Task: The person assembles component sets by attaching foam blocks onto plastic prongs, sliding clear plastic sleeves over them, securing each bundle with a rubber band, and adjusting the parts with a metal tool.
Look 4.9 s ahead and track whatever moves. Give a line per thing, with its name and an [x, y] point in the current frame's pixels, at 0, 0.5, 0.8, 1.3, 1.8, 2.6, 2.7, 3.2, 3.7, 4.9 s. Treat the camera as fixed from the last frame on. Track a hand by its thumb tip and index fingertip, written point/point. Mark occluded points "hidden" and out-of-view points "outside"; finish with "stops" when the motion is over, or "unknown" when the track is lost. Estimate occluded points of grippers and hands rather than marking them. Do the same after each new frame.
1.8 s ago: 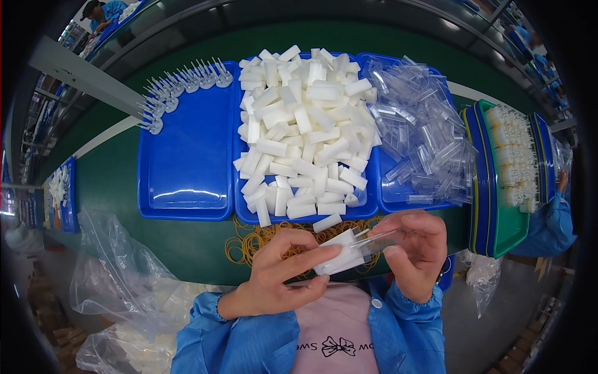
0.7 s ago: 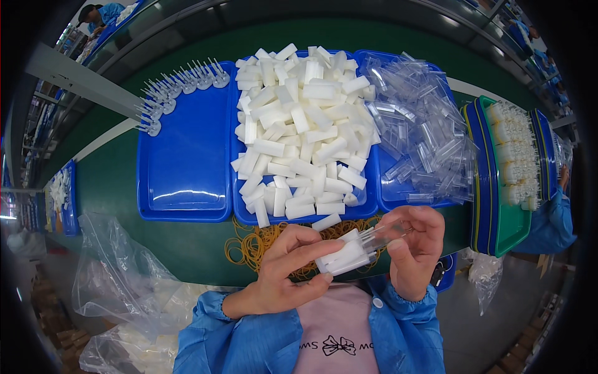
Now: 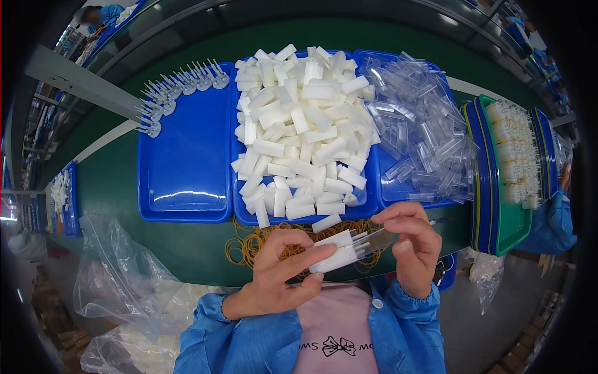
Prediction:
white foam bundle on pronged holder: [334, 252] [334, 239] [331, 247] [335, 265] [328, 251] [320, 246] [322, 248] [327, 253] [333, 257] [336, 256]
clear plastic sleeve: [374, 242] [379, 241] [378, 249] [341, 274] [336, 260] [328, 255] [329, 257] [333, 262] hidden hidden
clear plastic sleeve: hidden hidden hidden hidden hidden [402, 198] [391, 221] [376, 235] [378, 245] [371, 250]
left hand: [316, 274]/[331, 247] [316, 267]/[312, 229] [310, 266]/[310, 228] [314, 289]/[310, 253] [309, 276]/[303, 241] [303, 270]/[293, 236] [306, 275]/[295, 243] [313, 279]/[301, 254] [319, 282]/[328, 252] [318, 279]/[338, 257]
right hand: [392, 245]/[390, 219] [386, 245]/[393, 230] [384, 256]/[393, 240] [358, 279]/[371, 271] [368, 270]/[368, 243] [409, 201]/[418, 180] [399, 224]/[409, 192] [380, 240]/[393, 203] [380, 252]/[399, 214] [374, 256]/[390, 230]

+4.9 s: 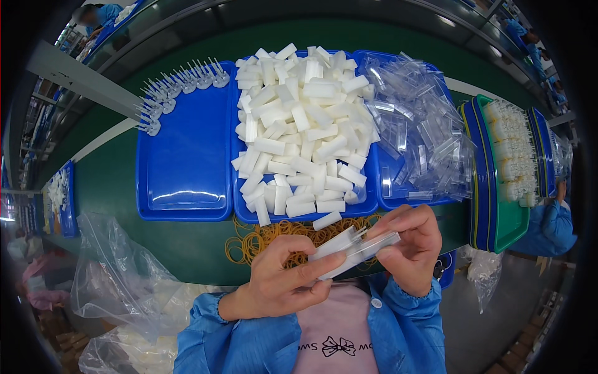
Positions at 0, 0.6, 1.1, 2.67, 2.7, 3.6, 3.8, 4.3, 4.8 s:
white foam bundle on pronged holder: [338, 253] [342, 266] [336, 261] [197, 266] [197, 266] [283, 253] [299, 223] [301, 196] [274, 176]
clear plastic sleeve: [374, 246] [348, 263] hidden hidden hidden hidden hidden hidden hidden
yellow rubber band: hidden hidden hidden [321, 259] [321, 259] [298, 232] [305, 232] [320, 233] [334, 234]
left hand: [320, 277]/[341, 254] [339, 264]/[358, 227] [344, 259]/[366, 236] [226, 271]/[211, 241] [228, 268]/[210, 241] [310, 267]/[300, 239] [318, 240]/[312, 197] [319, 219]/[322, 183] [299, 204]/[286, 135]
right hand: [376, 253]/[393, 226] [368, 252]/[371, 221] [323, 287]/[335, 230] [326, 266]/[320, 252] [322, 265]/[320, 254] [311, 224]/[311, 217] [301, 196]/[302, 189] [293, 239]/[281, 237] [326, 244]/[341, 241]

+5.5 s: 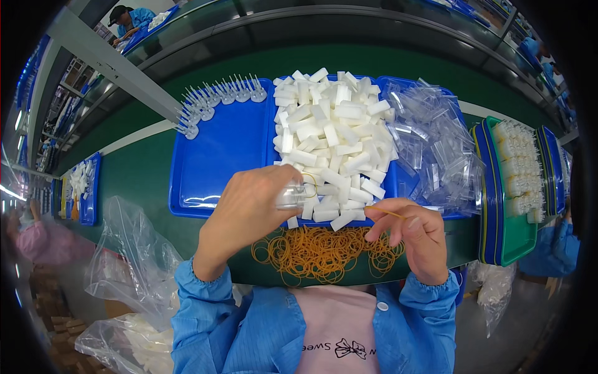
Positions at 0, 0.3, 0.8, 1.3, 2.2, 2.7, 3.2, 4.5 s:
white foam bundle on pronged holder: [290, 195] [316, 234] [343, 241] [302, 242] [352, 275] [356, 289] [355, 288] [337, 262]
yellow rubber band: [385, 213] [363, 227] [331, 243] [335, 291] [346, 264] [367, 275] [355, 278] [336, 264]
left hand: [287, 207]/[296, 175] [326, 274]/[362, 215] [359, 272]/[369, 247] [299, 275]/[327, 236] [346, 274]/[362, 227] [353, 290]/[368, 240] [353, 284]/[371, 245] [323, 246]/[360, 222]
right hand: [416, 218]/[389, 238] [408, 209]/[378, 241] [337, 272]/[346, 261] [363, 309]/[370, 302] [343, 288]/[343, 260] [370, 285]/[348, 267] [358, 310]/[349, 274] [356, 277]/[365, 235]

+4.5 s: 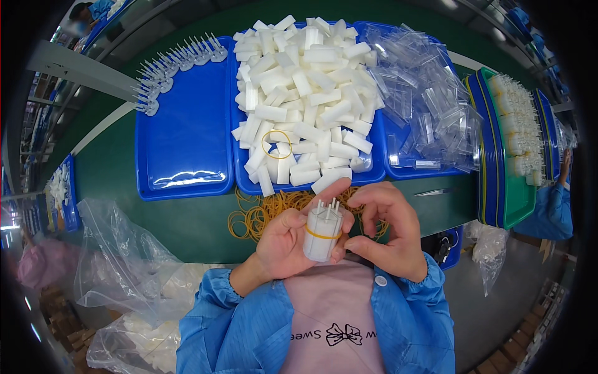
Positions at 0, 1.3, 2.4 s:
metal tweezers: [434, 193] [450, 202] [413, 200]
left hand: [304, 216]/[345, 183] [339, 254]/[348, 195] [324, 237]/[354, 210]
right hand: [347, 248]/[352, 198] [433, 200]/[433, 197] [385, 210]/[377, 207]

